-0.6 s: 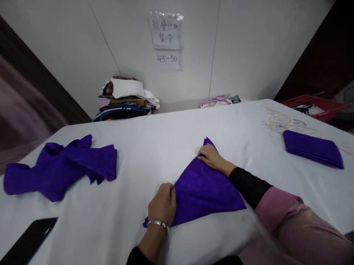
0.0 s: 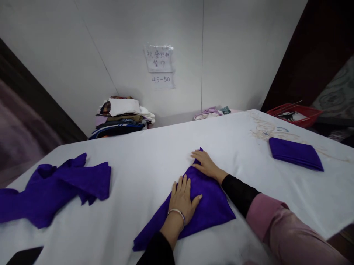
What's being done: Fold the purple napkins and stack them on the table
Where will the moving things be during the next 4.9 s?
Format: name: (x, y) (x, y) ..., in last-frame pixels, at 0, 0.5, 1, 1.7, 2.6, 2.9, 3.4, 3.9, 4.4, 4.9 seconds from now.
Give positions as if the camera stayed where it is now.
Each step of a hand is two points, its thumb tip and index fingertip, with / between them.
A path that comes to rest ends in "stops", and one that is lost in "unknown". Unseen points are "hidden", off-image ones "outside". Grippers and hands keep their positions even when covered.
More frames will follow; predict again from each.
right hand: (194, 164)/(192, 157) (200, 152)/(201, 147) (199, 150)/(198, 147) (199, 150)/(198, 147) (195, 166)/(198, 155) (203, 155)/(203, 150) (204, 151)/(202, 153) (204, 148)/(201, 148) (194, 158)/(196, 149) (195, 163)/(196, 151)

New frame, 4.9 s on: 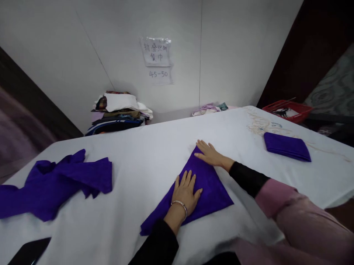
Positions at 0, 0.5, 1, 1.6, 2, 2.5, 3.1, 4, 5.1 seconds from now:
left hand: (201, 189)/(196, 175) (200, 188)/(196, 174) (203, 188)/(196, 174) (176, 200)/(171, 187) (154, 239)/(150, 225) (150, 230)/(150, 234) (149, 224)/(150, 230) (173, 228)/(171, 208) (182, 222)/(175, 198)
right hand: (195, 157)/(195, 146) (212, 220)/(208, 191) (215, 228)/(208, 196) (202, 210)/(199, 186) (203, 208)/(199, 187) (204, 205)/(200, 187) (198, 220)/(190, 197) (178, 256)/(167, 220) (202, 188)/(199, 167)

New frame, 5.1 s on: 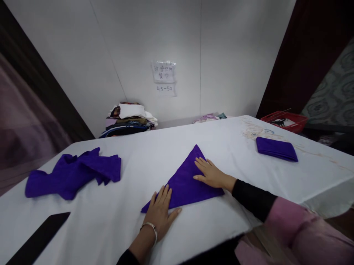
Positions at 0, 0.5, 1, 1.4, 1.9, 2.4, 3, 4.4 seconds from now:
purple napkin folded into a triangle: (191, 181) (190, 183) (190, 186) (189, 185) (189, 185) (188, 171) (188, 168) (189, 172)
left hand: (178, 209)/(173, 189) (176, 211)/(172, 189) (177, 213)/(173, 189) (177, 211)/(172, 189) (176, 209)/(173, 190) (177, 193)/(174, 178) (175, 195)/(174, 178) (176, 168)/(176, 165)
right hand: (195, 177)/(195, 162) (192, 158)/(194, 150) (191, 152)/(194, 145) (196, 145)/(197, 141) (195, 150)/(196, 150) (190, 142)/(191, 138) (216, 171)/(214, 162) (194, 147)/(195, 149)

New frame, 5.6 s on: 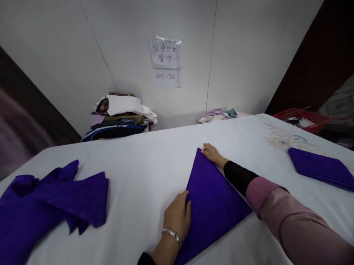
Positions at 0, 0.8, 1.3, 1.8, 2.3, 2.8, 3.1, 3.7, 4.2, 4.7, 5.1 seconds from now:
left hand: (187, 202)/(189, 192) (186, 202)/(189, 192) (186, 202)/(189, 193) (185, 203)/(189, 193) (186, 203)/(189, 195) (183, 210)/(197, 193) stops
right hand: (202, 151)/(202, 154) (197, 147)/(197, 147) (196, 149)/(198, 151) (200, 146)/(200, 150) (199, 148)/(200, 150) (199, 149)/(200, 146) (199, 150)/(197, 151) (201, 156)/(198, 151) (199, 152)/(198, 147) (199, 151)/(200, 149) (199, 151)/(198, 150)

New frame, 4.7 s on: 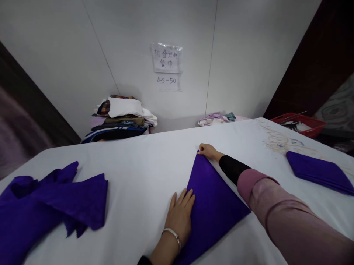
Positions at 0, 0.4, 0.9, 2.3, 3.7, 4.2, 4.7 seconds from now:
right hand: (199, 153)/(200, 152) (199, 154)/(198, 153) (199, 154)/(196, 149) (199, 150)/(196, 147) (196, 177)/(192, 163) (195, 167)/(194, 156) (195, 157)/(196, 150)

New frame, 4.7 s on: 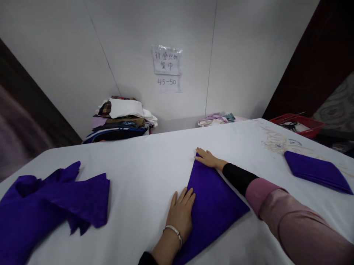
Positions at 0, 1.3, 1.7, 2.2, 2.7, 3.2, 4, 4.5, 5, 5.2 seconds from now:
left hand: (185, 211)/(195, 195) (183, 220)/(185, 206) (181, 227)/(181, 211) (180, 227)/(182, 214) (180, 229)/(183, 214) (181, 230)/(183, 216) stops
right hand: (195, 157)/(196, 150) (244, 207)/(236, 193) (242, 206)/(236, 192) (234, 193)/(228, 181) (208, 163)/(207, 158) (204, 157)/(203, 157) (204, 159)/(200, 153) (205, 156)/(201, 151) (206, 157)/(201, 155) (209, 163)/(205, 162)

